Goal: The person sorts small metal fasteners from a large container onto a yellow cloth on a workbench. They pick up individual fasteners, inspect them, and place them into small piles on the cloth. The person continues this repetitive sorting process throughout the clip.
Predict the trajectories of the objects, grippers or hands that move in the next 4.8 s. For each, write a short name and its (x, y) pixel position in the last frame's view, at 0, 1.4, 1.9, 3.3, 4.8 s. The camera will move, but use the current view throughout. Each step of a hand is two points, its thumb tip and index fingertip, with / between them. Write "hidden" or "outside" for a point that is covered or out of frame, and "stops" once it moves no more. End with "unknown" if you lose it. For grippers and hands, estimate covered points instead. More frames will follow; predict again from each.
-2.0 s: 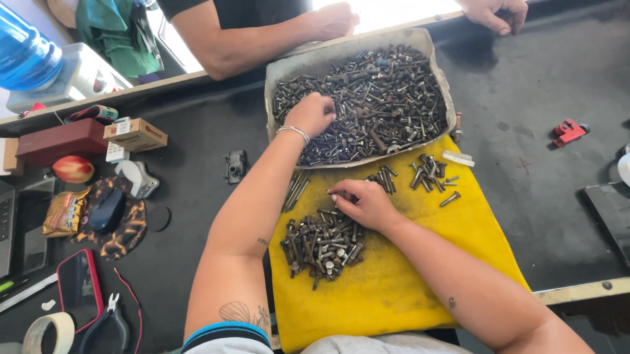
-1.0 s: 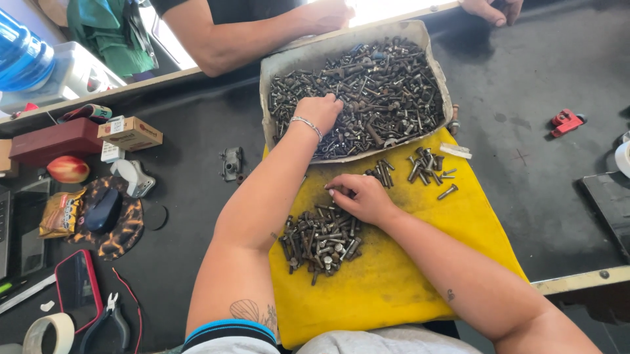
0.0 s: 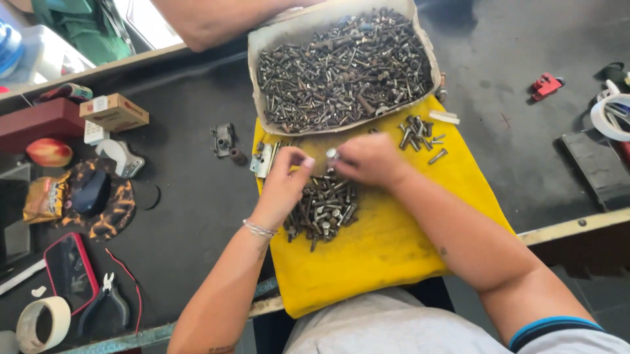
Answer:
silver hex-head bolt: (332, 157) (402, 127) (362, 149) hidden hidden
left hand: (308, 159)/(305, 157) (300, 198)/(327, 192) (305, 202)/(334, 189) (331, 209)/(335, 188) (295, 98)/(288, 74)
right hand: (334, 162)/(342, 156) (384, 136)/(399, 137) (363, 150)/(368, 142) (351, 150)/(357, 145) (353, 155)/(359, 154)

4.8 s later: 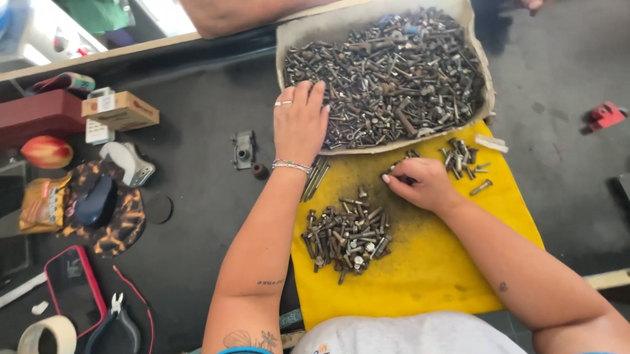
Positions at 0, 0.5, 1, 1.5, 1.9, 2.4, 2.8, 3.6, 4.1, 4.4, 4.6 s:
short shiny silver bolt: hidden hidden hidden (367, 78) (362, 100) (340, 94) (328, 98) stops
dark steel bolt: hidden hidden hidden hidden hidden hidden hidden (394, 97) (394, 115) (368, 181) (350, 226)
left hand: (326, 109)/(322, 82) (321, 110)/(315, 90) (320, 107)/(314, 90) (321, 108)/(315, 93) (348, 112)/(333, 89) (340, 101)/(338, 94) (326, 102)/(326, 96) (325, 102)/(325, 98) stops
right hand: (386, 177)/(393, 176) (380, 144)/(379, 126) (368, 84)/(367, 79) (371, 73)/(372, 71) (368, 96)/(368, 92) (373, 98)/(372, 79) (380, 108)/(381, 99) (392, 98)/(393, 94) (400, 114)/(395, 115) (363, 212)/(354, 206) (348, 251)/(346, 245)

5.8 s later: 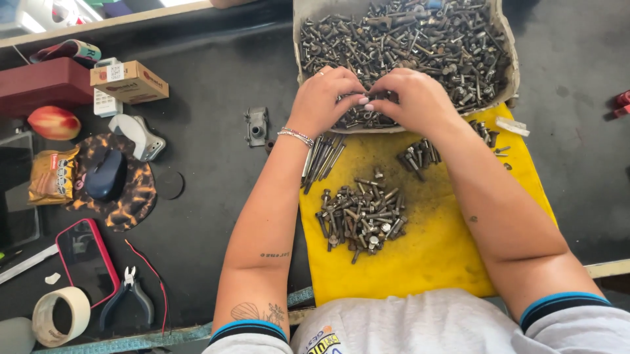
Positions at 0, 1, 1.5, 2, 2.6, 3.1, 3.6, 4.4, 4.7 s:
tarnished steel bolt: hidden hidden hidden hidden hidden (412, 8) (407, 156) (381, 195) (385, 185)
left hand: (366, 96)/(362, 97) (363, 83)/(359, 88) (356, 75)/(353, 88) (354, 71)/(350, 91) (355, 70)/(350, 90) (355, 68)/(350, 90) (357, 68)/(350, 84) (360, 71)/(357, 86) (359, 72)/(356, 86)
right hand: (368, 106)/(373, 96) (371, 187)/(372, 180) (402, 82)/(399, 71) (422, 22)/(419, 15) (421, 25)/(418, 16) (408, 10)/(411, 3) (414, 156)/(406, 149) (382, 199)/(376, 191) (390, 189)/(384, 183)

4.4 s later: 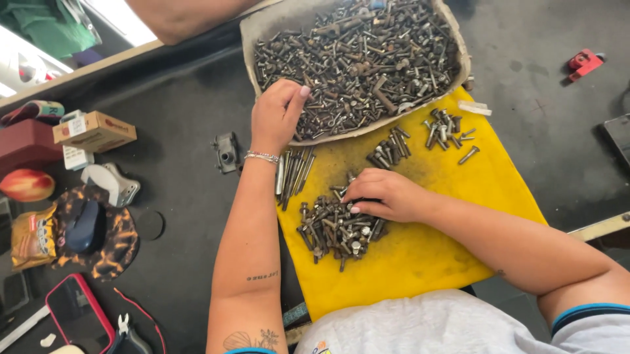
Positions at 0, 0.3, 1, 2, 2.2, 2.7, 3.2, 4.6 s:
right hand: (350, 208)/(343, 201) (356, 197)/(350, 191) stops

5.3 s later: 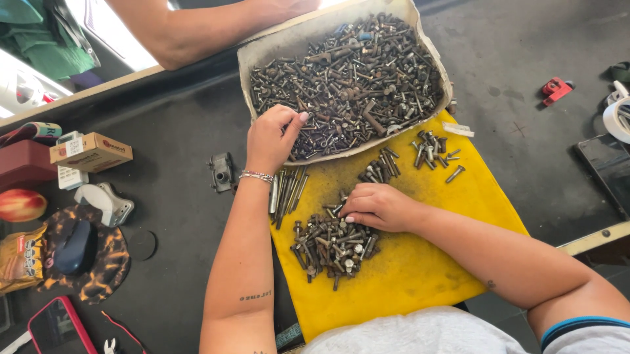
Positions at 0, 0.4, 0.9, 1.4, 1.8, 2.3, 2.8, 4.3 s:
left hand: (306, 113)/(298, 129) (305, 114)/(298, 130) (306, 114)/(299, 129) (294, 109)/(301, 114) (295, 107)/(300, 107) (297, 109)/(295, 123) (297, 111)/(298, 124) (304, 119)/(302, 122)
right hand: (345, 217)/(341, 215) (344, 218)/(341, 215) (344, 218)/(340, 216) (343, 218)/(341, 215) (345, 219)/(340, 214) (409, 137)/(411, 142) (416, 160)/(417, 174) (361, 187)/(356, 172)

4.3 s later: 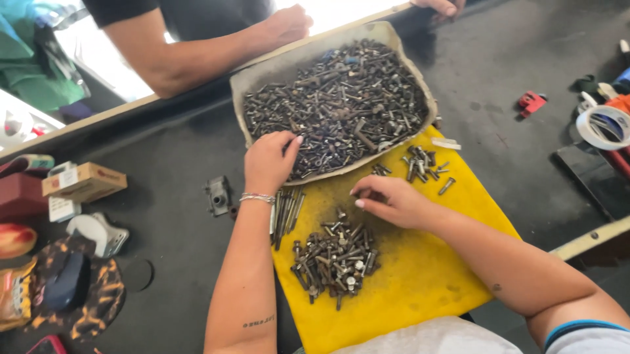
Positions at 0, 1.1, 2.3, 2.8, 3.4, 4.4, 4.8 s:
right hand: (358, 203)/(352, 189) (313, 97)/(316, 95) (364, 137)/(370, 144) (373, 136)/(379, 138) (406, 142)/(412, 143) (404, 123)/(405, 109) (402, 126)/(402, 111)

